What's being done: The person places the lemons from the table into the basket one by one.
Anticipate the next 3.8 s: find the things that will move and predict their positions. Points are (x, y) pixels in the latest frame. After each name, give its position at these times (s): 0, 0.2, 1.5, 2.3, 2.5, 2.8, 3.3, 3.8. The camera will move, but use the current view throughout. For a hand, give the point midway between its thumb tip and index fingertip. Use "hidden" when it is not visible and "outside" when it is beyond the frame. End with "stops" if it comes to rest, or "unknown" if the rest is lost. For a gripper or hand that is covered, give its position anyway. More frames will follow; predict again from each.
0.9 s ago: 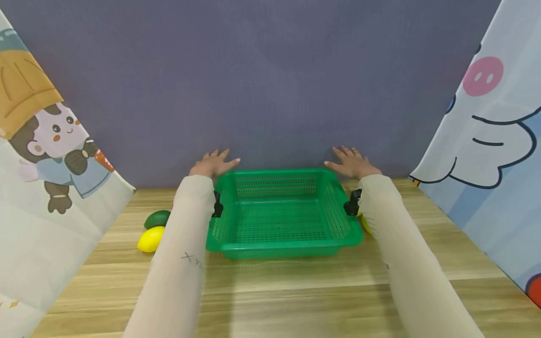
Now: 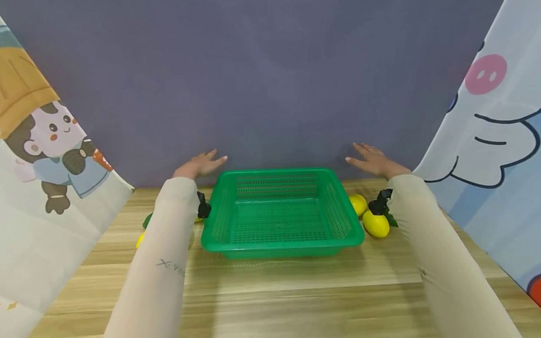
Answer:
left hand: (221, 153) (217, 155) (190, 171) (171, 187) (168, 189) (163, 195) unknown
right hand: (354, 151) (358, 153) (366, 182) (358, 204) (359, 207) (359, 211) (356, 214) (355, 218)

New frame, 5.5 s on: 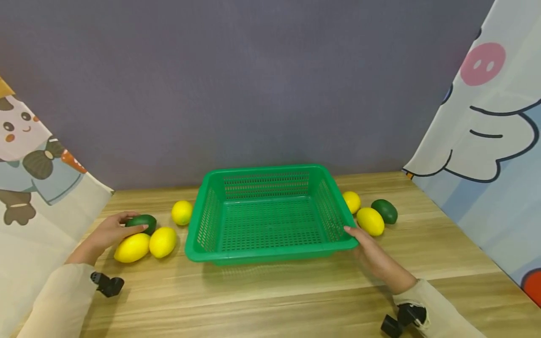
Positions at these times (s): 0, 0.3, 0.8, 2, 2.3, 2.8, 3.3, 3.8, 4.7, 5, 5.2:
dark green lemon: (141, 224) (140, 224) (136, 219) (159, 189) (168, 179) (187, 172) (215, 168) (229, 169) (244, 178) (246, 181) (246, 185)
left hand: (141, 222) (140, 221) (136, 215) (161, 185) (171, 176) (192, 168) (219, 165) (235, 165) (249, 175) (252, 177) (252, 180)

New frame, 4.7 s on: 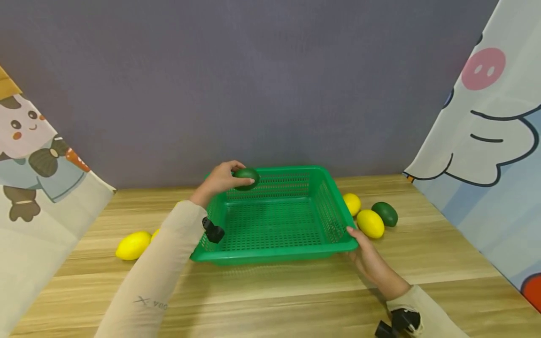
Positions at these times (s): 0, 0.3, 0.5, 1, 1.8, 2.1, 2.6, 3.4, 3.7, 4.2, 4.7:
dark green lemon: (244, 178) (247, 181) (246, 185) (244, 192) (245, 204) (245, 205) stops
left hand: (250, 175) (252, 178) (253, 181) (251, 189) (254, 200) (254, 201) (255, 203) (253, 187) (248, 181) (229, 172) (206, 176)

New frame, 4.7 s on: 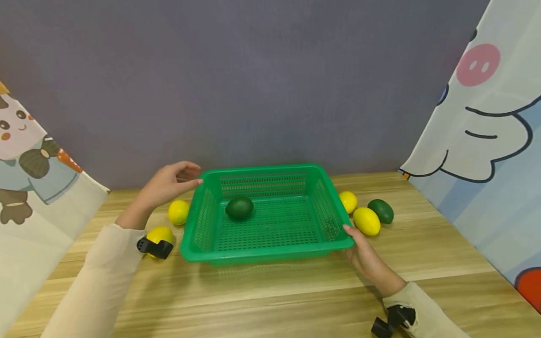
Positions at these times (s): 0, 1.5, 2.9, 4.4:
yellow lemon: (127, 248) (127, 248) (129, 246) (126, 236)
left hand: (201, 176) (156, 216) (144, 238) (136, 231)

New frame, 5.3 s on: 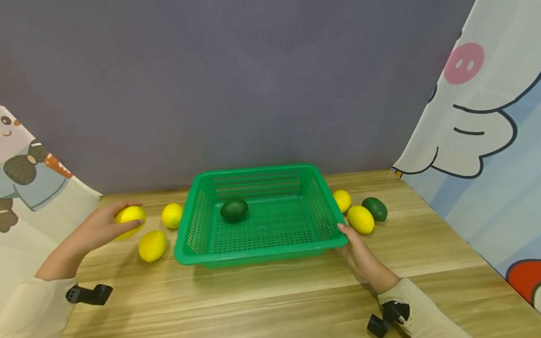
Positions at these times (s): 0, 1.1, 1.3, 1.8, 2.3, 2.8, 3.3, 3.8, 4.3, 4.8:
yellow lemon: (128, 222) (164, 193) (172, 189) (189, 186) (209, 186) (228, 182) (241, 182) (254, 183) (260, 190) (263, 195)
left hand: (141, 213) (176, 189) (184, 184) (203, 182) (223, 181) (240, 178) (253, 179) (266, 180) (274, 188) (278, 194)

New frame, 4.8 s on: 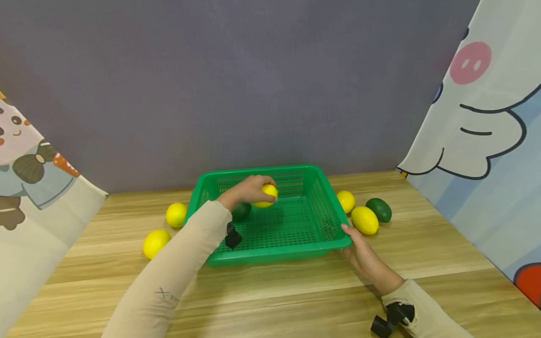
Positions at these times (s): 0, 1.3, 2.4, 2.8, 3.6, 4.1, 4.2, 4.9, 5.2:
yellow lemon: (265, 195) (268, 212) stops
left hand: (279, 194) (283, 214) (281, 207) (280, 194) (260, 178) (242, 184) (240, 184) (221, 184) (209, 186)

